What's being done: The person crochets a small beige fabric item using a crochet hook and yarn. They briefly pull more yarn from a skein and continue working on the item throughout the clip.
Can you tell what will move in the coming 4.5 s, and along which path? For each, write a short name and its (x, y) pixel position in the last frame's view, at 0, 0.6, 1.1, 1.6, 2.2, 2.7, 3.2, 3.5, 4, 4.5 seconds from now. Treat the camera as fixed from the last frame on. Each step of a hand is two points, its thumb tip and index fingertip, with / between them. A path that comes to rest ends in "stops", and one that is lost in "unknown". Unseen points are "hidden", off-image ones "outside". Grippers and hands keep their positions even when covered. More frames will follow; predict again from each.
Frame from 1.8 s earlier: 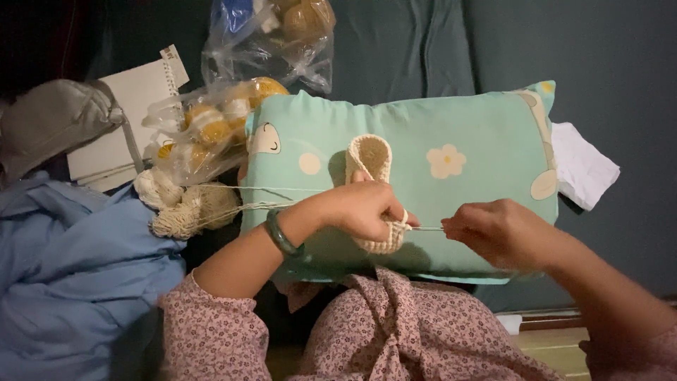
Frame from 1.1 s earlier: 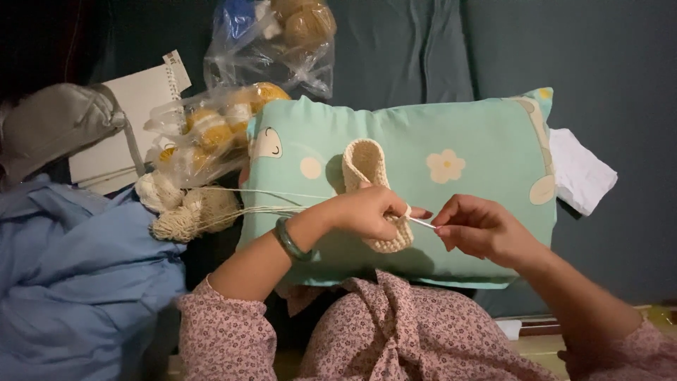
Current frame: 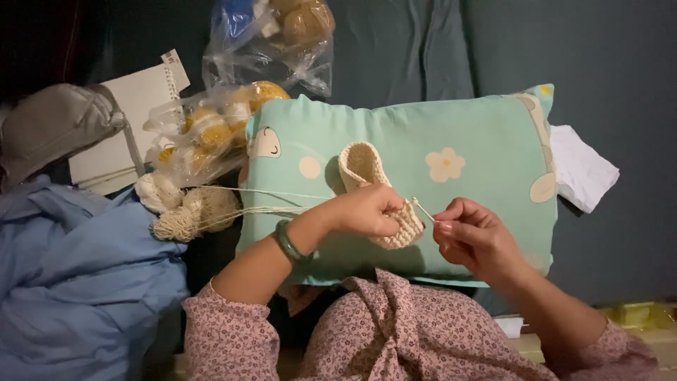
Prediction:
metal crochet hook with pink handle: (432, 218) (434, 219) (434, 219) (448, 216) (442, 209) (440, 207) (423, 224) (463, 192) (448, 197) (429, 208)
left hand: (392, 229)/(387, 228) (391, 230)/(385, 226) (390, 234)/(381, 228) (387, 237)/(377, 231) (403, 238)/(392, 233) (411, 240)/(398, 235) (408, 235)/(397, 231) (413, 223)/(396, 224) (413, 226)/(397, 227) (405, 223)/(392, 222)
right hand: (442, 226)/(439, 222) (446, 227)/(443, 228) (445, 228)/(443, 232) (460, 225)/(458, 227) (417, 228)/(423, 214) (432, 219)/(426, 217) (437, 218)/(435, 215) (444, 211)/(440, 200) (429, 210)/(425, 205) (439, 205)/(438, 206)

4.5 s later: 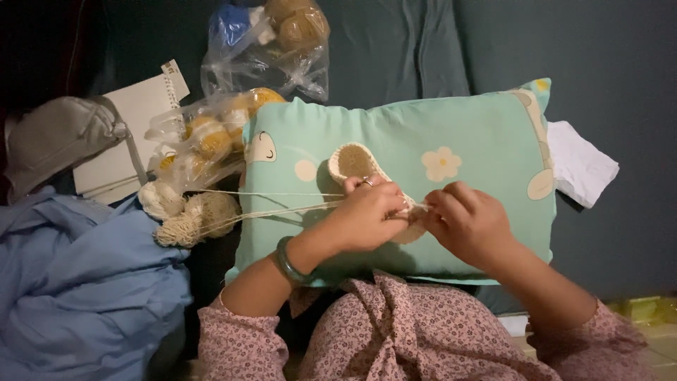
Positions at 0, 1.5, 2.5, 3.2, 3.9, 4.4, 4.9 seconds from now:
metal crochet hook with pink handle: (425, 207) (430, 208) (420, 201) (418, 200) (418, 207) (419, 207) (401, 214)
left hand: (402, 223)/(389, 223) (409, 224)/(399, 225) (403, 217)/(389, 170) (410, 229)/(400, 224) (376, 188)/(386, 186) (404, 225)/(405, 175) (395, 223)/(403, 184)
right hand: (435, 204)/(433, 206) (417, 219)/(419, 180) (424, 212)/(421, 203) (430, 217)/(423, 194) (410, 228)/(409, 215) (430, 215)/(418, 194) (431, 222)/(410, 212)

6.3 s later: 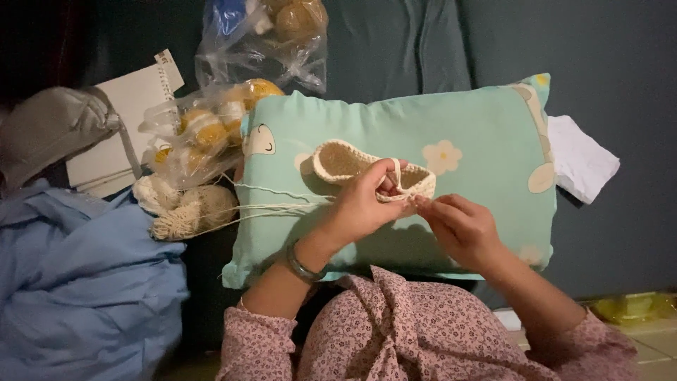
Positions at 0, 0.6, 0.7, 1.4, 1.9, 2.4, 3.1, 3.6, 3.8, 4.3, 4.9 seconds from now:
beige crocheted slipper: (371, 173) (376, 172) (377, 174) (369, 174) (372, 178) (376, 181) (376, 182) stops
metal crochet hook with pink handle: (415, 201) (424, 216) (419, 216) (415, 203) (419, 208) (417, 214) (418, 219) (417, 221) (419, 224) (418, 217) (421, 227)
left hand: (409, 206)/(405, 165) (394, 213)/(409, 200) (393, 213)/(409, 199) (391, 215)/(390, 206) (385, 223)/(387, 214) (380, 231)/(381, 228) (378, 231)/(380, 228) (372, 231)/(373, 227) stops
right hand: (425, 214)/(420, 206) (436, 229)/(421, 207) (426, 228)/(411, 207) (421, 210)/(419, 204) (432, 214)/(426, 214) (434, 217)/(430, 219) (436, 223)/(427, 224) (437, 225)/(429, 228) (437, 226)/(426, 229) (434, 223)/(427, 223) (438, 229)/(430, 233)

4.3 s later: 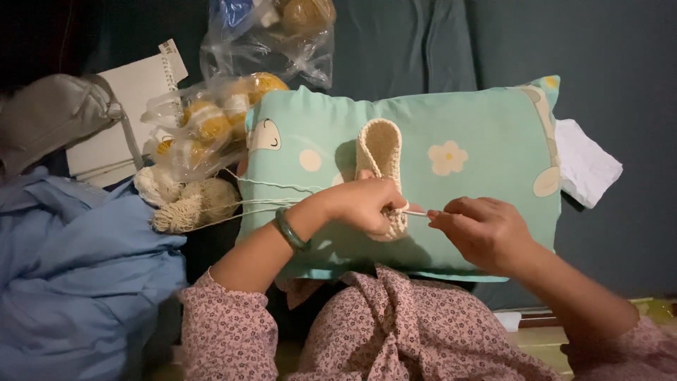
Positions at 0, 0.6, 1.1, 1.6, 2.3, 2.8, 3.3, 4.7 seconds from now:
beige crocheted slipper: (382, 179) (384, 182) (383, 179) (379, 175) (375, 165) (360, 144) (380, 167) (378, 170)
metal crochet hook with pink handle: (423, 215) (426, 225) (439, 220) (419, 199) (413, 205) (408, 181) (411, 184) (421, 198)
left hand: (381, 228)/(379, 221) (379, 228)/(378, 223) (389, 226)/(384, 218) (396, 219)/(393, 210) (404, 208)/(405, 203) (399, 181)/(410, 154) (407, 196)/(403, 189) (407, 210)/(401, 205)
right hand: (439, 222)/(432, 222) (443, 228)/(435, 231) (455, 225)/(448, 226) (436, 210)/(422, 197) (452, 215)/(427, 207) (418, 196)/(413, 192) (443, 201)/(421, 187) (433, 203)/(438, 196)

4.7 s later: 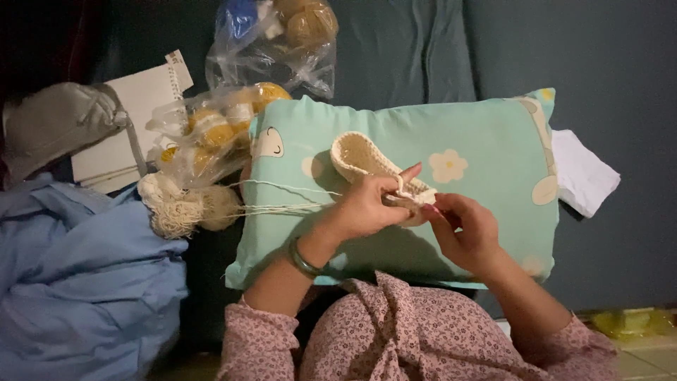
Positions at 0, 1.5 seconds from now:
metal crochet hook with pink handle: (421, 206) (425, 224)
left hand: (408, 217)/(402, 213) (376, 229)/(376, 216)
right hand: (433, 211)/(439, 204) (438, 234)/(436, 226)

